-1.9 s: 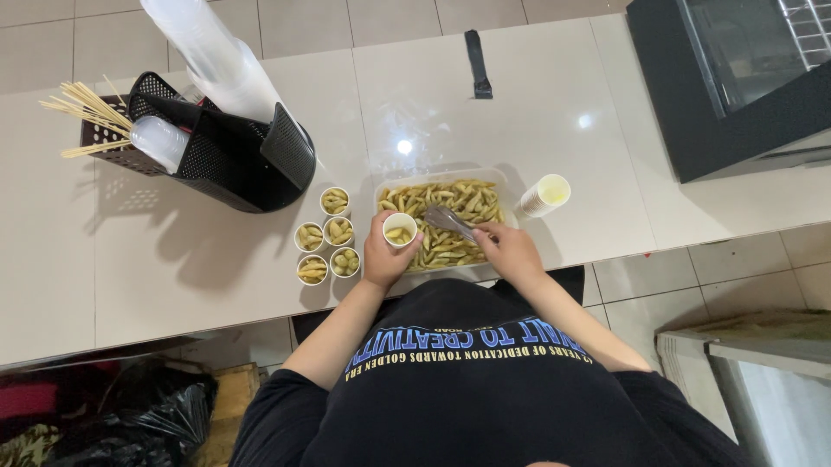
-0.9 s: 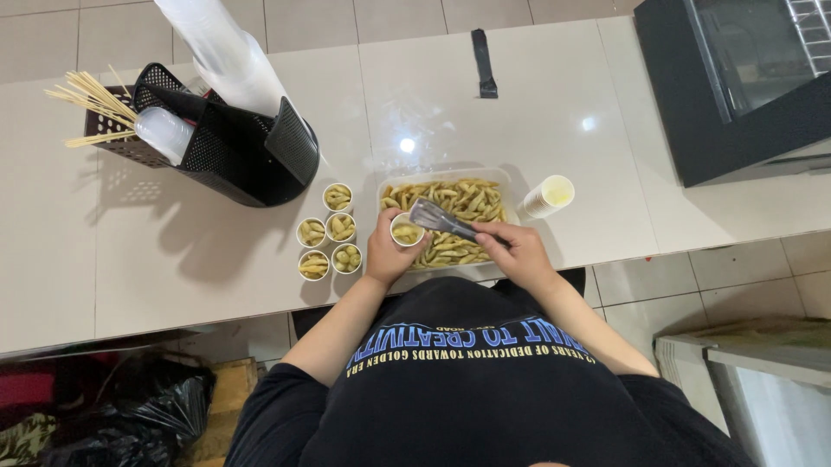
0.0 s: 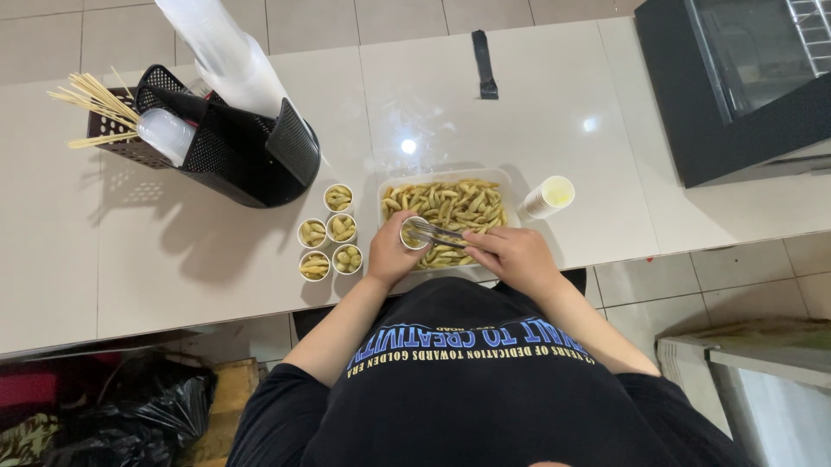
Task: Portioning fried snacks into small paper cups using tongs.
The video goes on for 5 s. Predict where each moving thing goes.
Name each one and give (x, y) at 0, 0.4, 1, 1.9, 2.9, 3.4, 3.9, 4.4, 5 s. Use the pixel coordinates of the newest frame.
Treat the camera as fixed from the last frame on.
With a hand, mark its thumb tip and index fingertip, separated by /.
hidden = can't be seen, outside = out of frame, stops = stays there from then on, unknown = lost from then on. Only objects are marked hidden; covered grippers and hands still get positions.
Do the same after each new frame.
metal tongs: (445, 236) (460, 226) (480, 238) (463, 242) (463, 231) (487, 208) (466, 242) (462, 226) (493, 207)
right hand: (468, 252)/(466, 237) (480, 238)/(481, 225) (506, 250)/(500, 233) (491, 250)/(482, 238) (479, 245)/(477, 231) (505, 228)/(499, 212) (493, 254)/(481, 240) (479, 244)/(469, 224) (508, 224)/(499, 207)

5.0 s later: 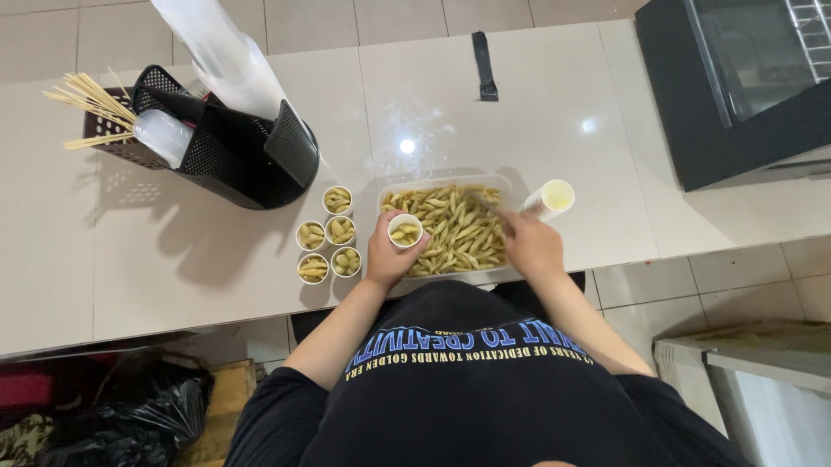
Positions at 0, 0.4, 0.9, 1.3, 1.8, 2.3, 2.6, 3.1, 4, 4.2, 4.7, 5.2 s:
metal tongs: (491, 210) (473, 239) (480, 211) (467, 212) (485, 216) (476, 231) (486, 213) (473, 214) (457, 228) (468, 226) (477, 267) (454, 264)
right hand: (506, 228)/(497, 210) (492, 250)/(482, 236) (496, 218)/(492, 223) (482, 220)/(473, 221) (503, 230)/(499, 220) (500, 241)/(494, 231) (507, 223)/(503, 218) (485, 221)/(486, 218) (485, 245)/(477, 227) (488, 241)/(484, 223) (500, 269)/(488, 258) (478, 267)/(463, 255)

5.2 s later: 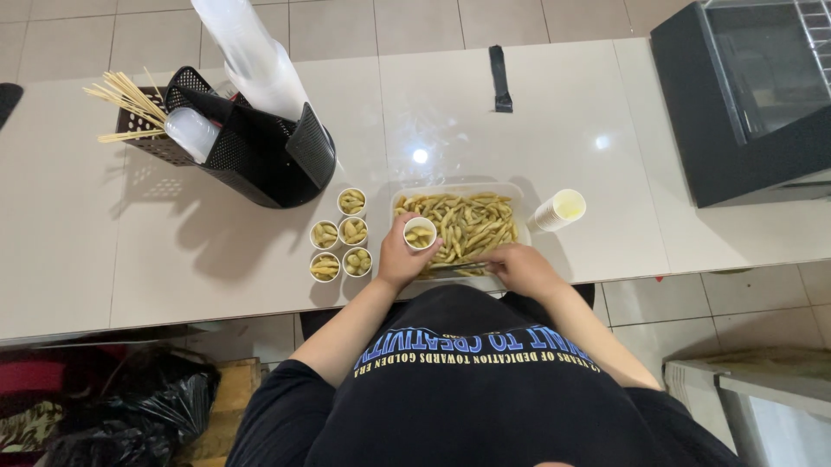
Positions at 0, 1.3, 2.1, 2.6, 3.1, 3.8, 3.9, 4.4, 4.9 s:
metal tongs: (465, 266) (509, 210) (464, 235) (463, 229) (520, 214) (485, 240) (492, 230) (458, 244) (472, 221)
right hand: (488, 270)/(474, 257) (525, 230)/(524, 214) (481, 248)/(476, 237) (480, 249)/(475, 232) (530, 229)/(532, 218) (498, 251)/(493, 239) (505, 244)/(501, 232) (476, 257)/(469, 245) (487, 232)/(486, 225)

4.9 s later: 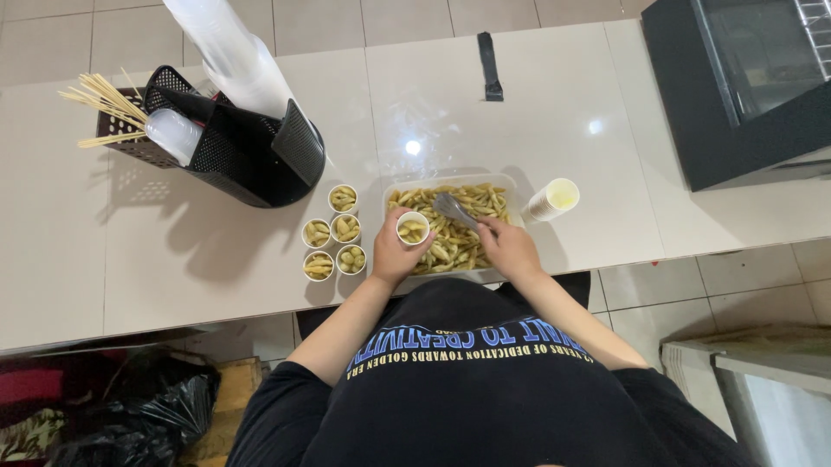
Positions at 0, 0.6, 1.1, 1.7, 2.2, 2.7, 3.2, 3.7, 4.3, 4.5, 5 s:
metal tongs: (465, 217) (458, 228) (478, 232) (469, 236) (515, 207) (481, 230) (453, 253) (503, 214) (488, 210) (481, 218) (488, 213)
right hand: (480, 228)/(480, 221) (484, 243)/(477, 226) (496, 243)/(491, 231) (490, 251)/(482, 235) (527, 224)/(527, 211) (489, 244)/(490, 237) (467, 262)/(464, 254) (514, 227)/(516, 218) (501, 230)/(504, 213) (495, 239)/(492, 218) (497, 235)/(497, 217)

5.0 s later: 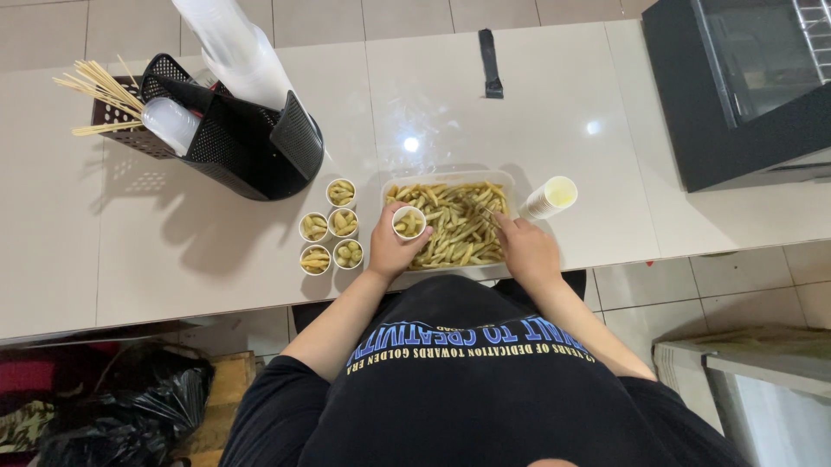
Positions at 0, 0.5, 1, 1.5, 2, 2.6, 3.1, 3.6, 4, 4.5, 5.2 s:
metal tongs: (488, 211) (489, 209) (473, 219) (479, 218) (476, 236) (458, 264) (446, 250) (469, 221) (513, 208) (486, 215) (462, 249)
right hand: (497, 233)/(497, 215) (501, 230)/(503, 213) (496, 238)/(493, 221) (495, 234)/(491, 218) (488, 247)/(487, 237) (480, 264)/(475, 255) (460, 260)/(453, 248) (486, 239)/(486, 226) (521, 222)/(525, 211) (493, 234)/(494, 218) (470, 259)/(466, 245)

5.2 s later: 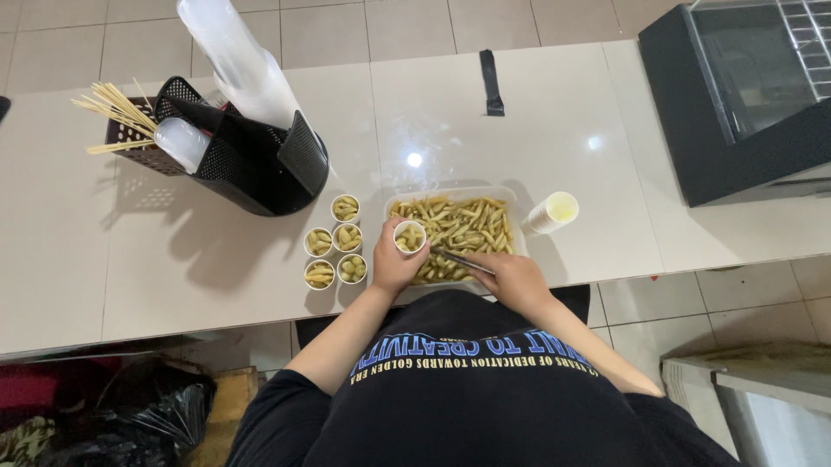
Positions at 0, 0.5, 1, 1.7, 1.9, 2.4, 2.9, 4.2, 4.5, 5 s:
metal tongs: (464, 262) (454, 255) (509, 225) (493, 229) (482, 232) (472, 226) (476, 231) (492, 260) (481, 279) (447, 261)
right hand: (471, 272)/(467, 258) (462, 267)/(457, 252) (516, 243)/(519, 229) (500, 246)/(504, 230) (487, 246)/(491, 231) (484, 239)/(486, 232) (497, 248)/(493, 234) (509, 269)/(502, 255) (509, 281)/(499, 271) (466, 274)/(453, 262)

